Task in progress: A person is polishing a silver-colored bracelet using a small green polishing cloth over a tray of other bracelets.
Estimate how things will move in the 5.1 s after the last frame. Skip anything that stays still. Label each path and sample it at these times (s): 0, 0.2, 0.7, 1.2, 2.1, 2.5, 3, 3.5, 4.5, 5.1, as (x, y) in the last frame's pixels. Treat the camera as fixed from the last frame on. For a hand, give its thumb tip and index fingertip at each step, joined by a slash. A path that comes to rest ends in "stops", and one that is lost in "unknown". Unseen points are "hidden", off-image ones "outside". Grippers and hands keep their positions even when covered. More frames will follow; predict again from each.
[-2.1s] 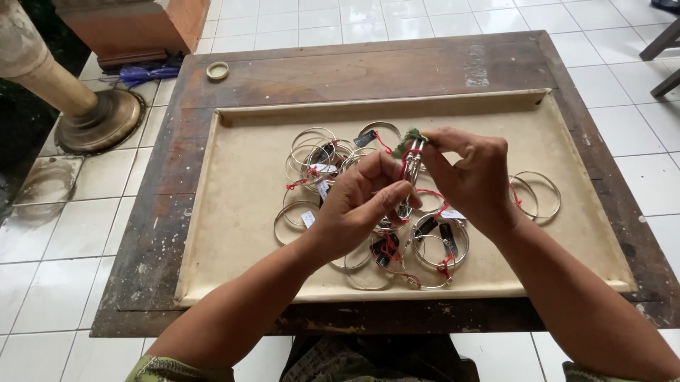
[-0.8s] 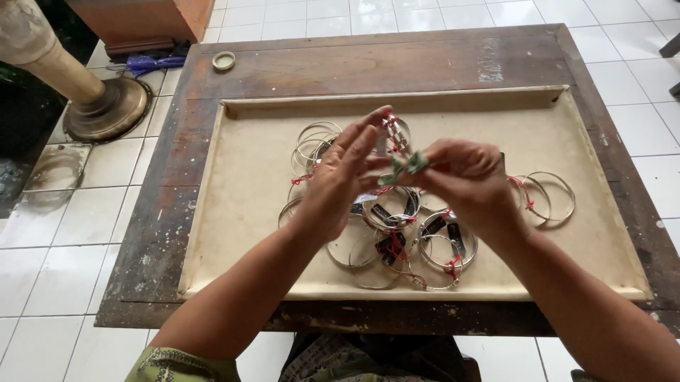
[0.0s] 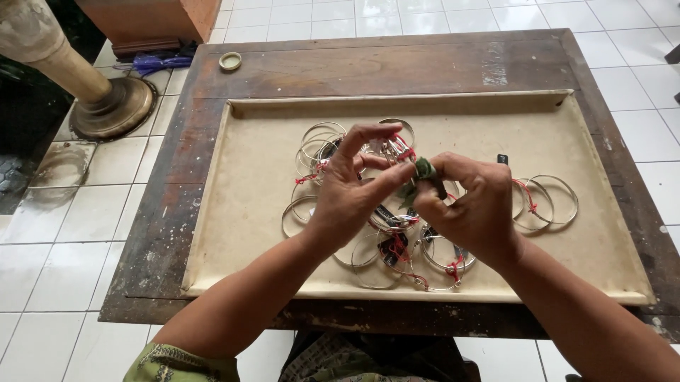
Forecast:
bunch of silver bracelets tied with red string: (402, 157) (404, 162) (387, 156) (382, 159) (429, 183) (438, 168) (448, 173) (451, 173) (397, 177) (402, 157)
small green polishing cloth: (422, 176) (427, 172) (406, 174) (411, 179) (435, 144) (429, 144) (406, 179) (430, 151) (430, 156) (459, 118)
left hand: (410, 169)/(397, 128) (413, 174)/(408, 133) (388, 151)/(386, 128) (358, 131)/(388, 137) (427, 200)/(436, 213) (432, 208)/(433, 212) (420, 204)/(437, 201) (427, 210)/(432, 204) (389, 144)/(396, 172) (394, 152)/(411, 150)
right hand: (422, 181)/(415, 187) (430, 181)/(426, 191) (398, 179)/(400, 195) (401, 190)/(403, 181) (441, 149)/(431, 137) (431, 142)/(417, 143) (403, 183)/(388, 191) (430, 156)/(417, 151) (420, 159)/(424, 162) (475, 109)/(449, 115)

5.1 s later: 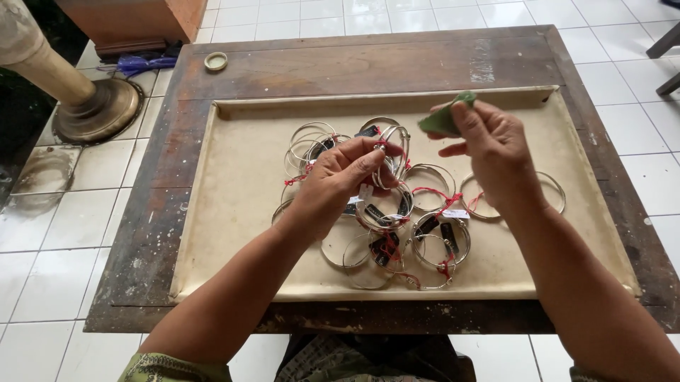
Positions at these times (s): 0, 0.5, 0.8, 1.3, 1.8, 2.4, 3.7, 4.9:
bunch of silver bracelets tied with red string: (390, 157) (400, 176) (415, 171) (402, 180) (378, 147) (374, 143) (409, 183) (414, 180)
small green polishing cloth: (446, 117) (400, 152) (423, 143) (381, 181) (432, 155) (460, 122) (396, 179) (424, 166)
left hand: (382, 152)/(399, 149) (397, 178)/(399, 186) (408, 187)/(404, 131) (414, 209)/(400, 121) (391, 184)/(381, 106) (377, 166)/(374, 101) (425, 214)/(412, 148) (423, 219)/(414, 144)
right hand: (461, 107)/(437, 113) (408, 160)/(398, 129) (425, 147)/(426, 161) (398, 167)/(410, 209) (434, 141)/(418, 181) (461, 117)/(466, 102) (405, 166)/(408, 166) (421, 154)/(420, 148)

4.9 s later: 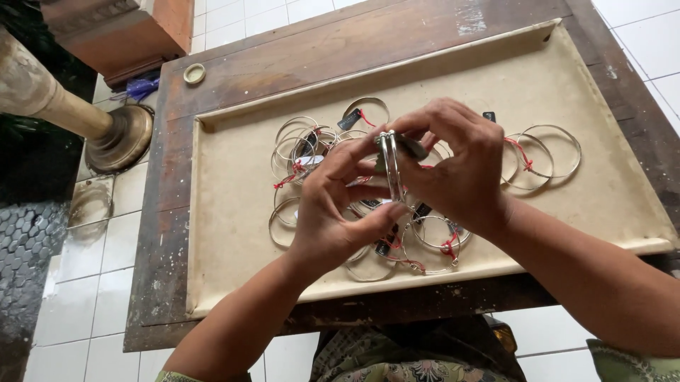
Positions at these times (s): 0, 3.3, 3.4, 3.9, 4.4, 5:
bunch of silver bracelets tied with red string: (390, 168) (421, 179) (436, 148) (382, 169) (385, 193) (383, 200)
small green polishing cloth: (399, 151) (414, 150) (419, 127) (408, 145) (370, 175) (368, 178)
left hand: (404, 209)/(383, 130) outside/(464, 377) outside/(375, 234) (386, 210)/(384, 129) (390, 215)/(400, 159) (386, 211)/(400, 169)
right hand: (395, 137)/(390, 132) (414, 138)/(427, 128) (418, 130)/(436, 110) (390, 141)/(387, 135) (386, 184)/(403, 183) (385, 191)/(397, 187)

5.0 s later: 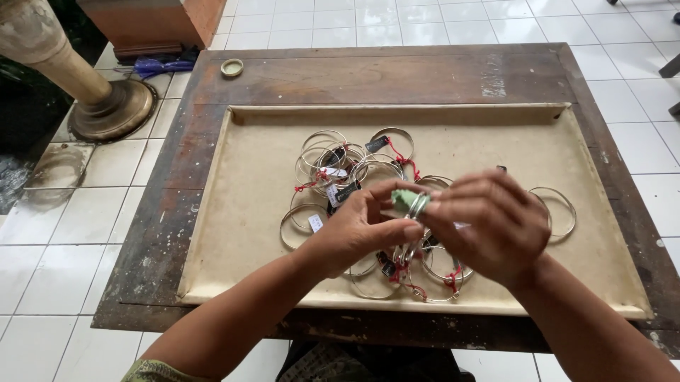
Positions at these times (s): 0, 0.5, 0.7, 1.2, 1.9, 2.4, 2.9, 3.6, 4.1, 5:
bunch of silver bracelets tied with red string: (411, 223) (390, 184) (385, 182) (395, 188) (401, 203) (393, 194) (410, 195) (415, 195) (411, 208) (400, 210)
small green polishing cloth: (406, 199) (434, 176) (428, 196) (424, 189) (428, 193) (414, 207) (446, 193) (431, 166) (414, 168) (399, 178)
left hand: (417, 233)/(429, 199) (416, 226)/(398, 145) (409, 215)/(394, 146) (397, 209)/(406, 156) (404, 218)/(419, 168) (423, 224)/(394, 152) (382, 180)/(398, 163) (406, 204)/(405, 181) (409, 215)/(407, 215) (399, 189)/(400, 207)
right hand: (420, 214)/(432, 213) (444, 163)/(445, 158) (433, 180)/(435, 176) (427, 185)/(429, 175) (434, 185)/(437, 179) (429, 210)/(428, 197) (446, 183)/(436, 161) (433, 155)/(434, 146) (411, 188)/(408, 174) (415, 185)/(400, 174)

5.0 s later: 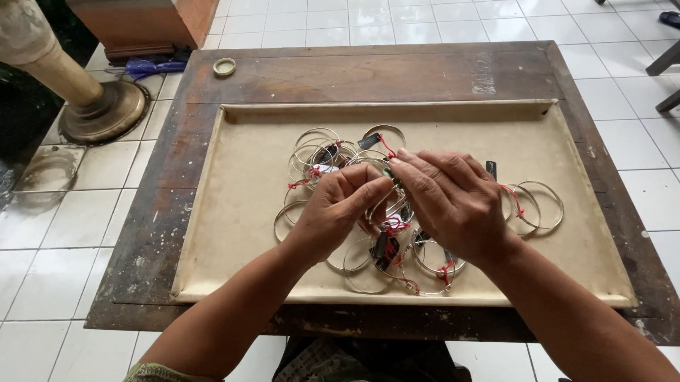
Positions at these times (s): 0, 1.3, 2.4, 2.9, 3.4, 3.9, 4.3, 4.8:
bunch of silver bracelets tied with red string: (390, 202) (405, 193) (386, 155) (388, 209) (411, 185) (404, 189) (389, 206) (393, 200)
small green polishing cloth: (389, 170) (406, 169) (424, 146) (392, 180) (410, 155) (406, 162) (389, 170) (414, 184)
left hand: (389, 181)/(391, 199) (399, 201)/(389, 219) (377, 176)/(391, 165) (391, 192)/(404, 198) (402, 202)/(416, 194) (400, 198)/(409, 210) (385, 186)/(395, 205) (392, 202)/(394, 217)
right hand: (405, 176)/(390, 166) (422, 162)/(404, 149) (427, 152)/(444, 127) (397, 179)/(380, 169) (409, 157)/(402, 145) (418, 158)/(402, 146) (403, 177)/(381, 169) (410, 209)/(404, 178)

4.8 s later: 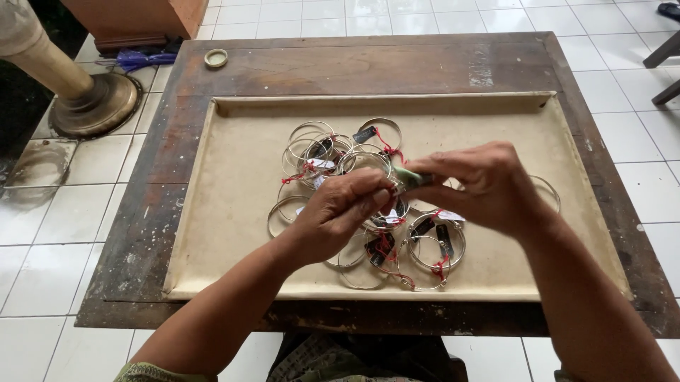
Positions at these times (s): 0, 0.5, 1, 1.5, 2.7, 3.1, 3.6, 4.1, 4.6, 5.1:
bunch of silver bracelets tied with red string: (389, 194) (380, 157) (368, 172) (363, 161) (388, 193) (388, 175) (398, 190) (390, 180) (371, 164) (375, 165)
small green polishing cloth: (410, 177) (395, 193) (365, 209) (428, 142) (412, 168) (429, 161) (405, 176) (412, 163) (423, 183) (423, 192)
left hand: (387, 196)/(390, 211) (386, 181)/(378, 114) (345, 156)/(381, 125) (341, 151)/(367, 113) (387, 195)/(402, 147) (400, 212)/(385, 134) (406, 223)/(407, 153) (402, 214)/(397, 141) (371, 190)/(373, 129) (367, 182)/(387, 141)
right hand: (407, 203)/(400, 171) (392, 192)/(397, 200) (361, 223)/(371, 204) (435, 135)/(437, 115) (395, 166)/(399, 159) (433, 153)/(437, 131) (401, 192)/(410, 187) (407, 175)/(408, 175) (420, 173)/(416, 163) (412, 176)/(424, 166)

